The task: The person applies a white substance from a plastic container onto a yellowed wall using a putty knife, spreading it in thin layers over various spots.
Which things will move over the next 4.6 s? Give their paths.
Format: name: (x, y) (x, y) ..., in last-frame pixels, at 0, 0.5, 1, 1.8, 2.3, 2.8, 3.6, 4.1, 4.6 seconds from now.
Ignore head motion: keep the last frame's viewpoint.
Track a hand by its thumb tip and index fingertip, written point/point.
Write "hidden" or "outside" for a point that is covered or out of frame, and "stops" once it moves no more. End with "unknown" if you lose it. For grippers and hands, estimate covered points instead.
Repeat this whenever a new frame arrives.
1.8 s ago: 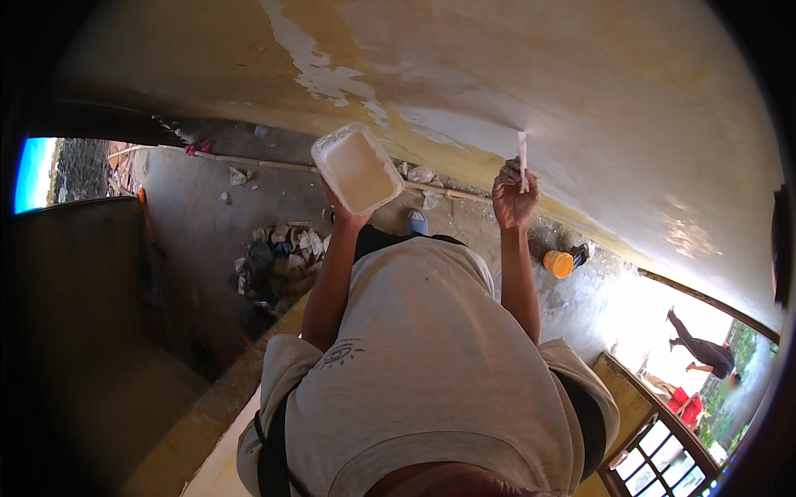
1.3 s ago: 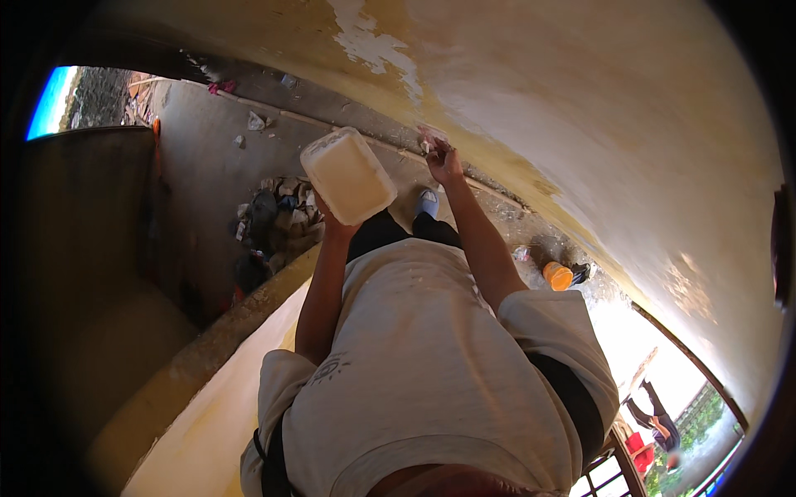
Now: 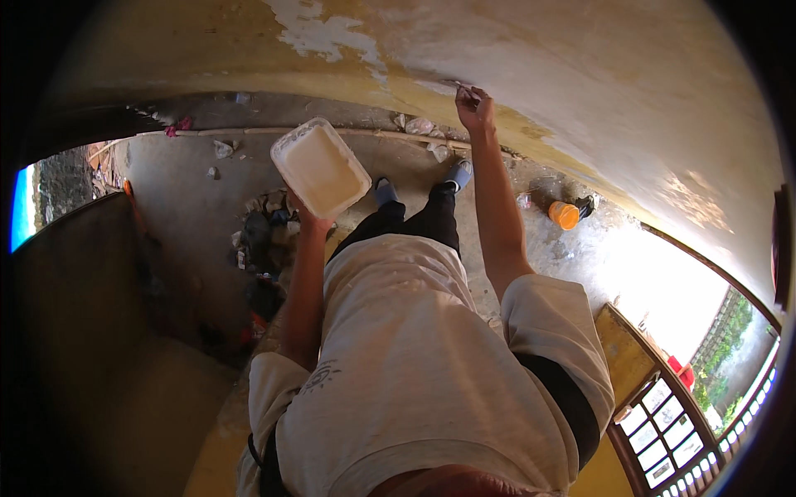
white plastic putty container: (321, 168) (330, 167) (314, 176) (361, 160) (368, 170) (328, 186) (331, 184) (321, 202) (336, 178)
red putty scraper: (464, 91) (457, 134) (445, 92) (390, 162) (418, 164) (440, 137) (479, 115) (442, 106) (481, 102)
left hand: (289, 176)/(312, 155) (298, 176)/(320, 154) (281, 188)/(304, 163) (325, 150)/(364, 134) (334, 157)/(371, 140) (295, 194)/(317, 174) (301, 192)/(325, 171) (296, 209)/(318, 190) (302, 183)/(328, 162)
right hand: (474, 89)/(472, 88) (464, 142)/(461, 141) (459, 100)/(456, 98) (404, 156)/(406, 142) (426, 164)/(426, 153) (455, 143)/(449, 136) (487, 131)/(482, 124) (443, 110)/(441, 108) (487, 118)/(485, 111)

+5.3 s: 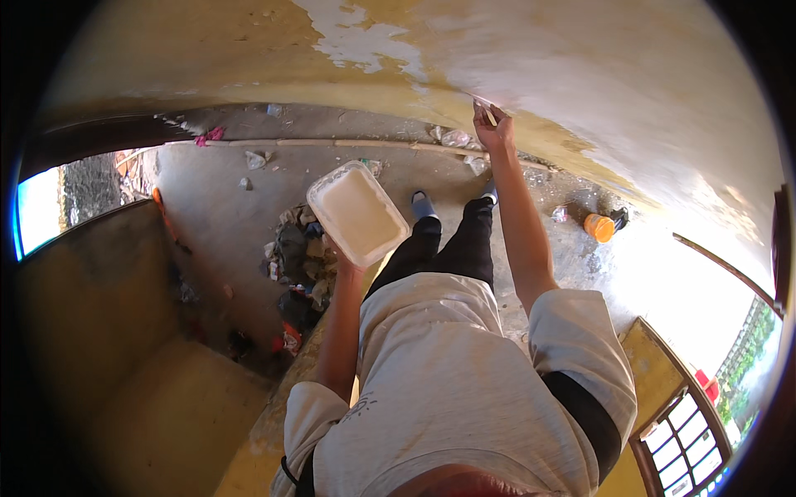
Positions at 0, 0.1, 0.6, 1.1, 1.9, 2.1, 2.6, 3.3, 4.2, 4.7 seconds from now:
white plastic putty container: (358, 214) (360, 211) (366, 209) (364, 210) (362, 217) (362, 214) (374, 202) (367, 207) (427, 180) (421, 179)
red putty scraper: (485, 107) (494, 104) (465, 133) (485, 104) (453, 113) (475, 101) (525, 153) (521, 118) (460, 180) (475, 192)
left hand: (325, 221)/(349, 199) (327, 218)/(351, 196) (334, 214)/(359, 194) (329, 215)/(356, 193) (332, 222)/(356, 202) (330, 220)/(354, 200) (341, 204)/(367, 186) (334, 207)/(359, 188) (391, 161)/(435, 146) (387, 169)/(431, 153)
right hand: (492, 109)/(488, 106) (506, 112)/(503, 109) (469, 135)/(466, 134) (493, 112)/(486, 108) (458, 120)/(453, 116) (488, 106)/(481, 102) (537, 161)/(534, 158) (533, 126)/(531, 122) (471, 190)/(477, 182) (493, 197)/(489, 193)

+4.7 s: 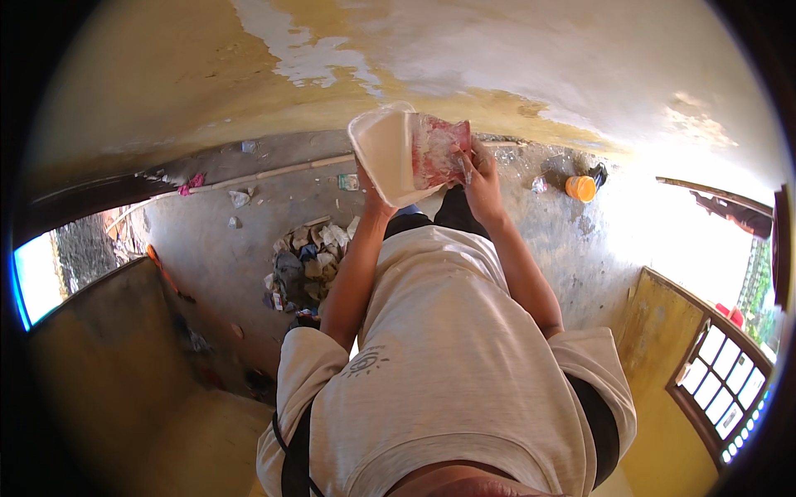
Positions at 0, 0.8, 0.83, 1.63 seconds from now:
white plastic putty container: (392, 154) (353, 194) (354, 193) hidden
red putty scraper: (439, 150) (438, 115) (445, 110) (458, 119)
left hand: (361, 151)/(396, 131) (327, 200)/(347, 182) (328, 199)/(349, 181) unknown
right hand: (455, 151)/(452, 149) (453, 119)/(447, 115) (458, 115)/(452, 111) (475, 125)/(470, 120)

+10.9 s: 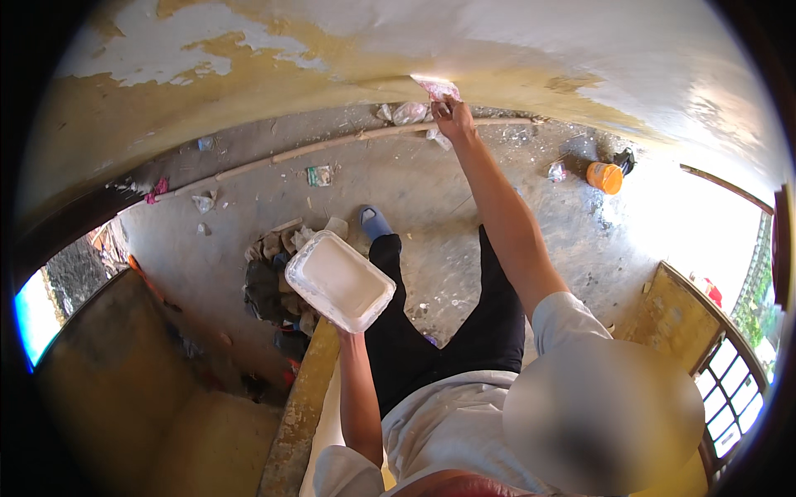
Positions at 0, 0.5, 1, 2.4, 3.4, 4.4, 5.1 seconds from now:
red putty scraper: (438, 89) (572, 86) (625, 281) (585, 200) (567, 117) (510, 120) (610, 116)
right hand: (448, 97)/(444, 91) (587, 99)/(577, 94) (660, 273)/(646, 270) (608, 215)/(597, 199) (579, 130)/(573, 122) (529, 130)/(522, 124) (618, 132)/(614, 125)

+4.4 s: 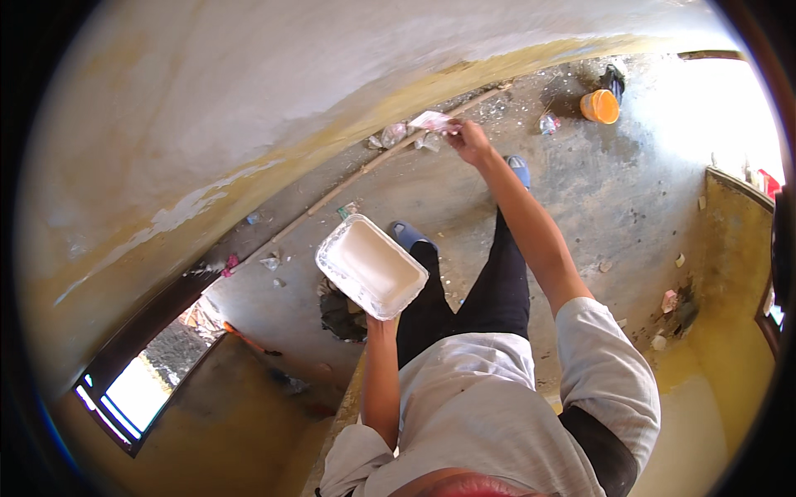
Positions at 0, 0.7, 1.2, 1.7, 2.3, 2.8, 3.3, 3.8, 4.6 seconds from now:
red putty scraper: (434, 123) (525, 61) (386, 126) (353, 118) (531, 59) (358, 142) (392, 95) (515, 87) (378, 267)
right hand: (455, 121)/(446, 120) (542, 71)/(535, 67) (408, 124)/(399, 122) (369, 115)/(361, 115) (534, 71)/(524, 65) (374, 139)/(366, 142) (408, 91)/(398, 91) (540, 95)/(529, 91) (389, 270)/(396, 254)

